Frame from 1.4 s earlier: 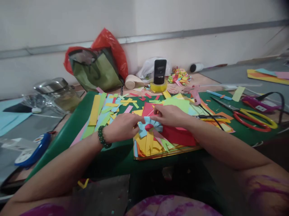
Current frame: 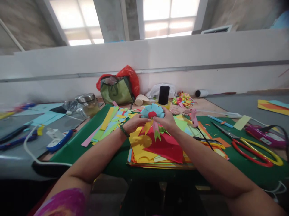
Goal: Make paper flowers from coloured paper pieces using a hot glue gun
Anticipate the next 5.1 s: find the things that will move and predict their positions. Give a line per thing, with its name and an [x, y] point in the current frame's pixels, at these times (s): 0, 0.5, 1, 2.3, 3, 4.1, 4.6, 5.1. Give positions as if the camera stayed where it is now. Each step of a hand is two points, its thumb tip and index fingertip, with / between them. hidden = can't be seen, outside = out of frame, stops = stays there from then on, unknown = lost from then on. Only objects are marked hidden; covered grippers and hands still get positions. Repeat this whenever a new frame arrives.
blue paper flower with red centre and ribbon tails: [152, 114] [152, 112] [151, 114] [146, 125] [144, 135] stops
pink hot glue gun: [193, 115] [193, 115] [193, 115] [193, 115] [193, 115] [195, 113] [182, 115] [157, 132]
left hand: [152, 121]/[149, 121] [150, 120]/[148, 121] [150, 120]/[150, 119] [141, 114]/[142, 110] [156, 167]/[146, 150] [152, 177]/[143, 151] [152, 176]/[146, 149] [153, 176]/[149, 149]
right hand: [152, 117]/[154, 109] [151, 117]/[153, 112] [151, 119]/[153, 114] [151, 125]/[148, 115] [172, 109]/[170, 110] [189, 114]/[194, 118] [173, 120]/[173, 119] [155, 139]/[158, 141]

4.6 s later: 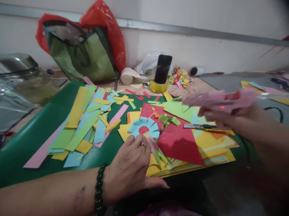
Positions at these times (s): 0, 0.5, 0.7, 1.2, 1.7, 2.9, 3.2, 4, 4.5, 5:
pink hot glue gun: [222, 102] [172, 130] [171, 127] [171, 125] [172, 127] [158, 128] [160, 125] [209, 96] [205, 100] [205, 100]
left hand: [170, 194]/[150, 149] [170, 193]/[153, 149] [170, 191]/[155, 143] [169, 190]/[149, 148] [168, 190]/[151, 145] [167, 193]/[149, 149] [165, 193]/[150, 147] [163, 184]/[149, 146] [163, 187]/[148, 146] [165, 186]/[148, 146]
right hand: [201, 110]/[193, 107] [168, 139]/[170, 140] [167, 136]/[163, 139] [166, 135]/[164, 138] [167, 136]/[159, 134] [158, 136]/[150, 133] [159, 136]/[149, 132] [199, 99]/[209, 106] [196, 119]/[194, 119] [176, 125]/[174, 125]

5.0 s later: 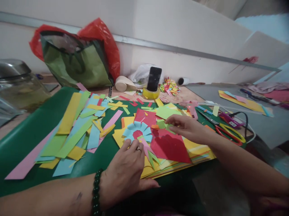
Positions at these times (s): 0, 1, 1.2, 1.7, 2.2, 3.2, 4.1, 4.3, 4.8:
small green paper loop: [168, 125] [159, 105] [162, 107] [170, 101] hidden hidden [147, 132] [147, 134] [147, 127]
left hand: [158, 187]/[142, 149] [166, 122]/[150, 124] [149, 108]/[142, 118] [151, 164]/[149, 150] [163, 110]/[164, 112] [124, 99]/[123, 99] [133, 145]/[138, 142] [133, 146]/[138, 142] [133, 148]/[137, 146]
right hand: [166, 128]/[165, 128] [163, 96]/[157, 92] [168, 98]/[162, 94] [173, 97]/[169, 94] [165, 102]/[161, 98] unknown

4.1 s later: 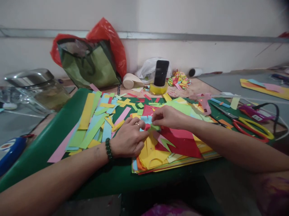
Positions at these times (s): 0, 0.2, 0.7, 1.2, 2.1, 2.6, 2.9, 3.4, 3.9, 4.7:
small green paper loop: [154, 127] [154, 129] [154, 122] [168, 121] [155, 128] [154, 128] [154, 129] [154, 127] [155, 128] [156, 130]
left hand: [142, 139]/[146, 136] [141, 140]/[146, 137] [142, 142]/[146, 140] [142, 146]/[144, 145] stops
right hand: [154, 124]/[153, 124] [155, 125]/[154, 126] [153, 116]/[153, 117] [166, 118]/[164, 116] [154, 124]/[149, 121] [155, 123]/[150, 123] [155, 123]/[150, 123] [157, 121]/[150, 125] [158, 126]/[157, 133] [155, 128]/[157, 131]

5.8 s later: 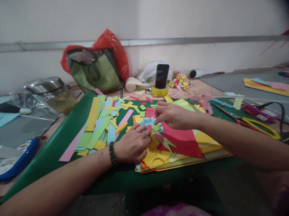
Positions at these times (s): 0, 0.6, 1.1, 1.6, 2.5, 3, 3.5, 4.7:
small green paper loop: [142, 114] [142, 114] [142, 114] hidden hidden [147, 107] [158, 84] [158, 74]
left hand: [145, 148]/[146, 144] [145, 148]/[147, 144] [144, 149]/[149, 142] [144, 148]/[147, 144] [154, 73]/[154, 75] unknown
right hand: [160, 120]/[154, 128] [165, 111]/[156, 114] [148, 111]/[146, 114] [195, 54]/[194, 50] [167, 46]/[158, 35] [145, 113]/[141, 109] [153, 88]/[157, 93] [160, 66]/[163, 77]

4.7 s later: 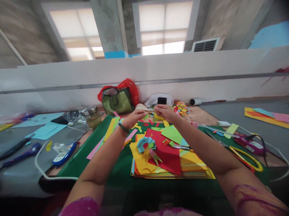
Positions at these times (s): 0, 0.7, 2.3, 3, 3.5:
small green paper loop: [150, 112] [149, 118] [150, 117] [132, 108] [142, 110]
left hand: [150, 115]/[148, 116] [152, 115]/[151, 117] [151, 115]/[152, 116] [132, 105]/[133, 106] [142, 108]/[143, 107]
right hand: [152, 108]/[156, 111] [148, 109]/[151, 121] [226, 155]/[221, 151] [155, 125]/[155, 122] [142, 112]/[146, 110]

